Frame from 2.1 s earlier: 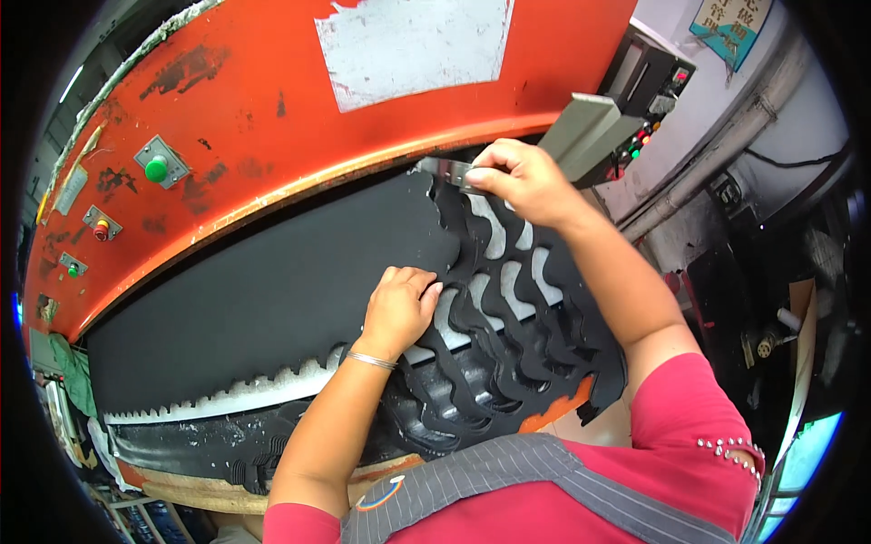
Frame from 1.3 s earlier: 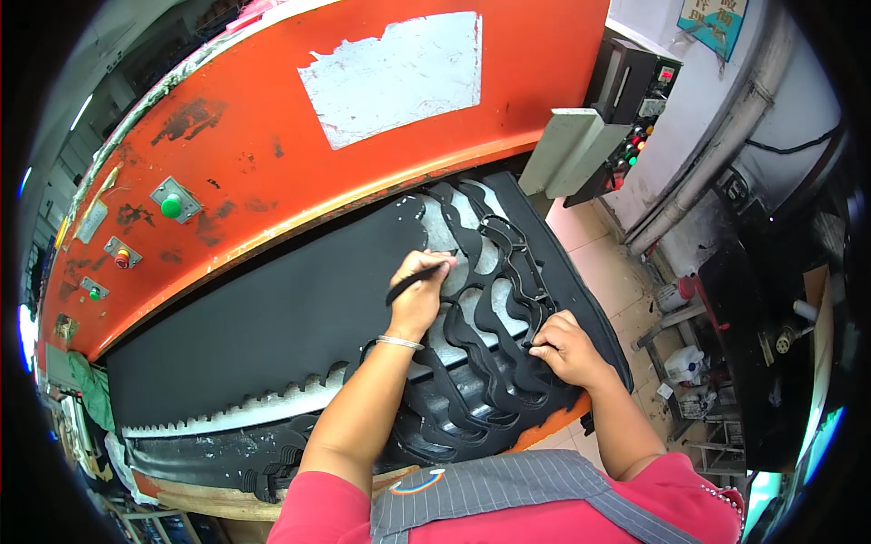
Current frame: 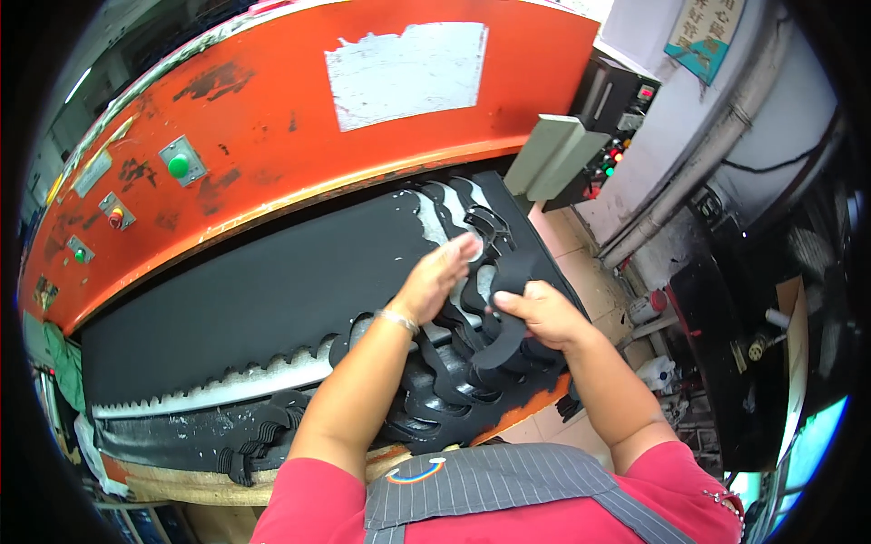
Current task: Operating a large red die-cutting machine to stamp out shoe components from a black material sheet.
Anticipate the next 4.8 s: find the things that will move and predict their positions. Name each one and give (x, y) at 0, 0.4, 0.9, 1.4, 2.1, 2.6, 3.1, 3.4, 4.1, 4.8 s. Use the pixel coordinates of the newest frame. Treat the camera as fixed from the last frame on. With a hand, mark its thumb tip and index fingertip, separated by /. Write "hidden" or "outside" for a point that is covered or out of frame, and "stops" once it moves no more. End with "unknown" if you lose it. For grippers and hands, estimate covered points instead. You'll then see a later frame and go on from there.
wavy steel cutting die: (491, 237) (495, 239) (386, 338) (401, 370) (405, 232) (399, 241) (401, 241) (401, 242) hidden hidden
bunch of wavy black cut pieces: (509, 320) (440, 318) (374, 346) (385, 382) (227, 406) stops
left hand: (452, 248)/(468, 237) (426, 277)/(432, 274) (366, 305)/(384, 296) (409, 400)/(370, 363) (342, 362)/(315, 315) (412, 299)/(394, 272) (406, 307)/(392, 278) (413, 304)/(398, 270) unknown
right hand: (495, 295)/(488, 309) (485, 290)/(508, 258) (429, 381)/(408, 328) (453, 417)/(443, 401) (405, 252)/(411, 246) (419, 287)/(415, 242) (415, 284)/(412, 246) (422, 284)/(419, 245) (253, 356)/(243, 296) (309, 440)/(315, 396)

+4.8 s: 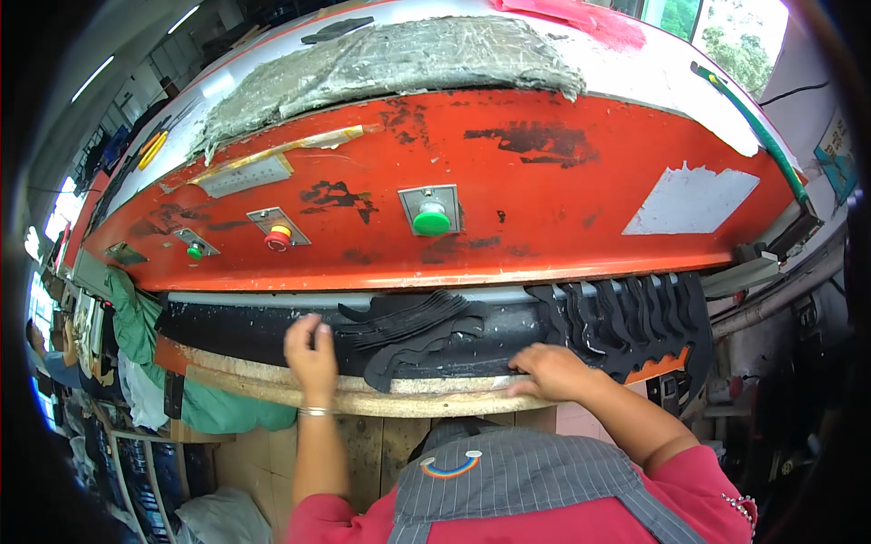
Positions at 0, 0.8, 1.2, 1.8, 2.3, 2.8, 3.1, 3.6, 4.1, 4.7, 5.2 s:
wavy steel cutting die: hidden (605, 284) (613, 313) (616, 326) (637, 311) (669, 347) (679, 381) (654, 365) (608, 459) (640, 364) (644, 366)
wood-edged sliding table with black sheet: (415, 320) (489, 338) (515, 388) stops
bunch of wavy black cut pieces: hidden hidden hidden hidden hidden (609, 345) (648, 399) (602, 423) (600, 480) (369, 412) (402, 432)
left hand: (322, 327)/(314, 318) (505, 437)/(494, 437) (571, 420)/(567, 412) (592, 377)/(597, 364) (626, 343)/(632, 336) (621, 330)/(608, 309) (650, 404)/(642, 399) (605, 420)/(598, 412) (624, 460)/(612, 437) (372, 421)/(362, 400) (414, 447)/(386, 443)
right hand: (508, 392)/(516, 365) (526, 456)/(529, 437) (602, 358)/(604, 345) (601, 379)/(606, 375) (638, 349)/(640, 341) (695, 385)/(688, 383) (681, 430)/(685, 423) (650, 399)/(667, 366) (597, 484)/(592, 470) (645, 406)/(648, 385) (647, 397)/(648, 379)

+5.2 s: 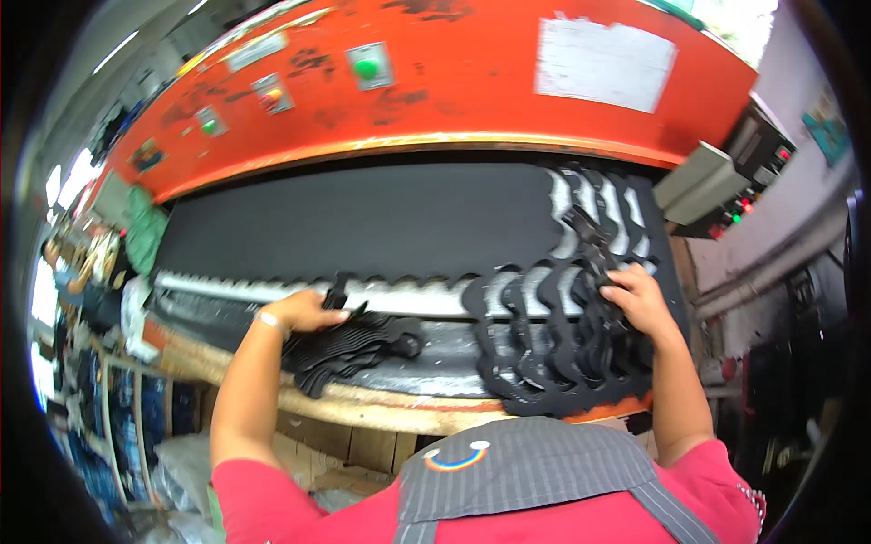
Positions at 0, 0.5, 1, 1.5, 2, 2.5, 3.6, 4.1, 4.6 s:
wavy steel cutting die: (595, 256) (524, 202) (518, 208) (516, 214) (530, 213) (530, 213) (530, 213) (530, 213) (561, 286)
wood-edged sliding table with black sheet: (395, 252) (395, 252) (395, 252) (395, 252) (395, 252) (395, 252) (398, 249) (412, 332) (430, 375)
bunch of wavy black cut pieces: (336, 299) (347, 332) (315, 321) stops
left hand: (347, 321)/(325, 322) (359, 349)/(327, 319) (525, 260)/(507, 228) (520, 269)/(509, 246) (514, 269)/(498, 213) (128, 219)/(125, 223) (430, 390)/(419, 373) (455, 507)/(443, 480) (550, 377)/(561, 364)
right hand: (602, 293)/(603, 276) (529, 218)/(525, 207) (533, 250)/(538, 210) (527, 253)/(532, 221) (550, 243)/(560, 203) (414, 257)/(425, 195) (459, 399)/(468, 368) (521, 440)/(527, 415) (555, 385)/(557, 372)

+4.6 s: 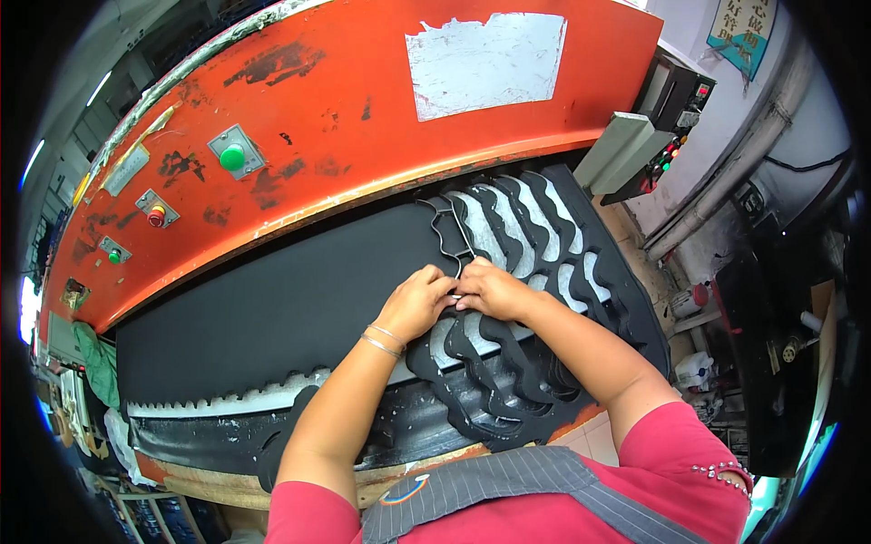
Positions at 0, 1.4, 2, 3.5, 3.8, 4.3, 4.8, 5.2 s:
wavy steel cutting die: (453, 242) (550, 261) (556, 254) (438, 361) (549, 317) (466, 283) (413, 255) (404, 271)
bunch of wavy black cut pieces: hidden (496, 310) (469, 285) (452, 388) (330, 346) (299, 437) (278, 443) (278, 443)
left hand: (450, 300)/(455, 288) (492, 314)/(490, 310) (487, 314)/(485, 312) (466, 376)/(452, 353) (344, 379)/(310, 323) (311, 433)/(291, 416) (426, 328)/(398, 294) (424, 324)/(406, 303)
right hand: (460, 309)/(459, 298) (539, 293)/(563, 262) (450, 257)/(469, 244) (464, 440)/(463, 405) (523, 375)/(518, 318) (467, 343)/(488, 326) (413, 270)/(427, 240) (433, 307)/(431, 258)

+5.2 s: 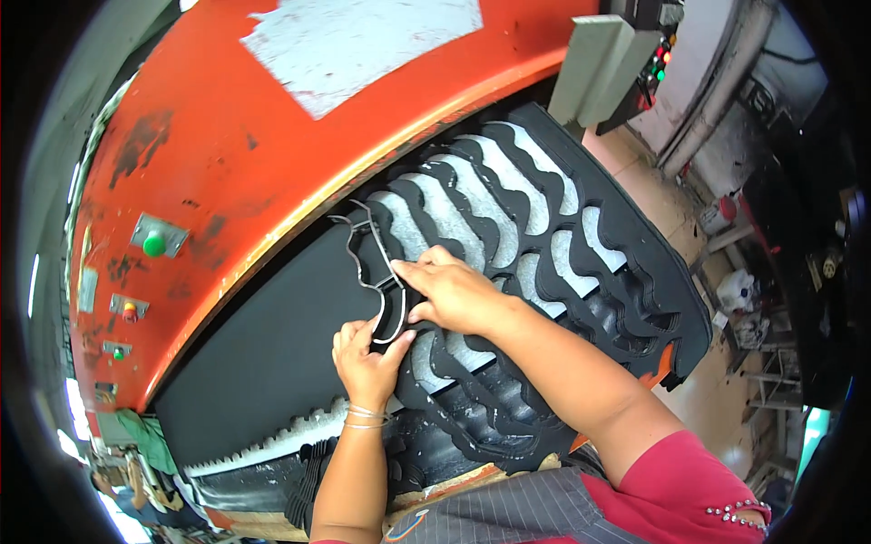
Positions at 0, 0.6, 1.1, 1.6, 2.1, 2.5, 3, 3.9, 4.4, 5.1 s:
wavy steel cutting die: (378, 276) (396, 269) (434, 255) (434, 255) (434, 255) (434, 255) (434, 255) (445, 266) (518, 262) (588, 276)
wood-edged sliding table with black sheet: (333, 360) (333, 360) (333, 360) (333, 360) (321, 361) (333, 336) (354, 387) (340, 476) stops
bunch of wavy black cut pieces: hidden hidden hidden hidden hidden hidden hidden hidden (447, 410) (443, 453)
left hand: (410, 338)/(385, 320) (418, 333)/(393, 311) (169, 448)/(158, 429) (100, 453)/(105, 458) (233, 491)/(201, 474) (388, 451)/(365, 439) outside/(444, 527) (430, 437)/(432, 434) (457, 358)/(412, 328) (462, 414)/(451, 405)
right hand: (415, 318)/(398, 264) (424, 314)/(409, 260) (357, 430)/(329, 373) (163, 418)/(162, 394) (340, 470)/(360, 440) (418, 440)/(402, 414) (477, 515)/(469, 491) (450, 442)/(454, 430) (610, 452)/(607, 438) (577, 390)/(625, 342)

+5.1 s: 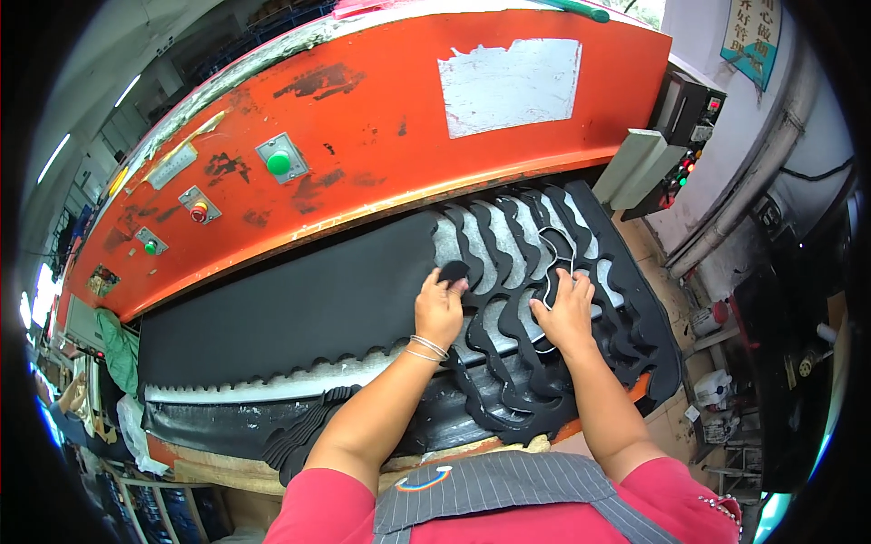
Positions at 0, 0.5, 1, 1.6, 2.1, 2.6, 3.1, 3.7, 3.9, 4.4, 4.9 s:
wavy steel cutting die: (554, 279) (571, 299) (518, 371) (534, 308) (409, 271) (406, 275) (404, 279) (411, 274) (413, 274) (393, 308) hidden
bunch of wavy black cut pieces: (453, 275) (437, 236) (498, 370) (307, 429) (312, 409) stops
left hand: (462, 284)/(456, 282) (452, 250)/(434, 242) (530, 367)/(514, 341) (306, 422)/(286, 402) (363, 364)/(345, 334) (426, 323)/(403, 302) (405, 339)/(394, 317) (408, 339)/(397, 311) (414, 335)/(401, 310) (238, 323)/(233, 301) (57, 377)/(54, 376)
right hand: (534, 304)/(564, 271) (561, 331)/(570, 294) (514, 426)/(499, 394) (533, 343)/(535, 329) (405, 285)/(418, 273) (443, 257)/(438, 230) (431, 303)/(412, 266) (431, 302)/(418, 269) (435, 298)/(423, 265) (426, 322)/(422, 267) (207, 384)/(213, 360)

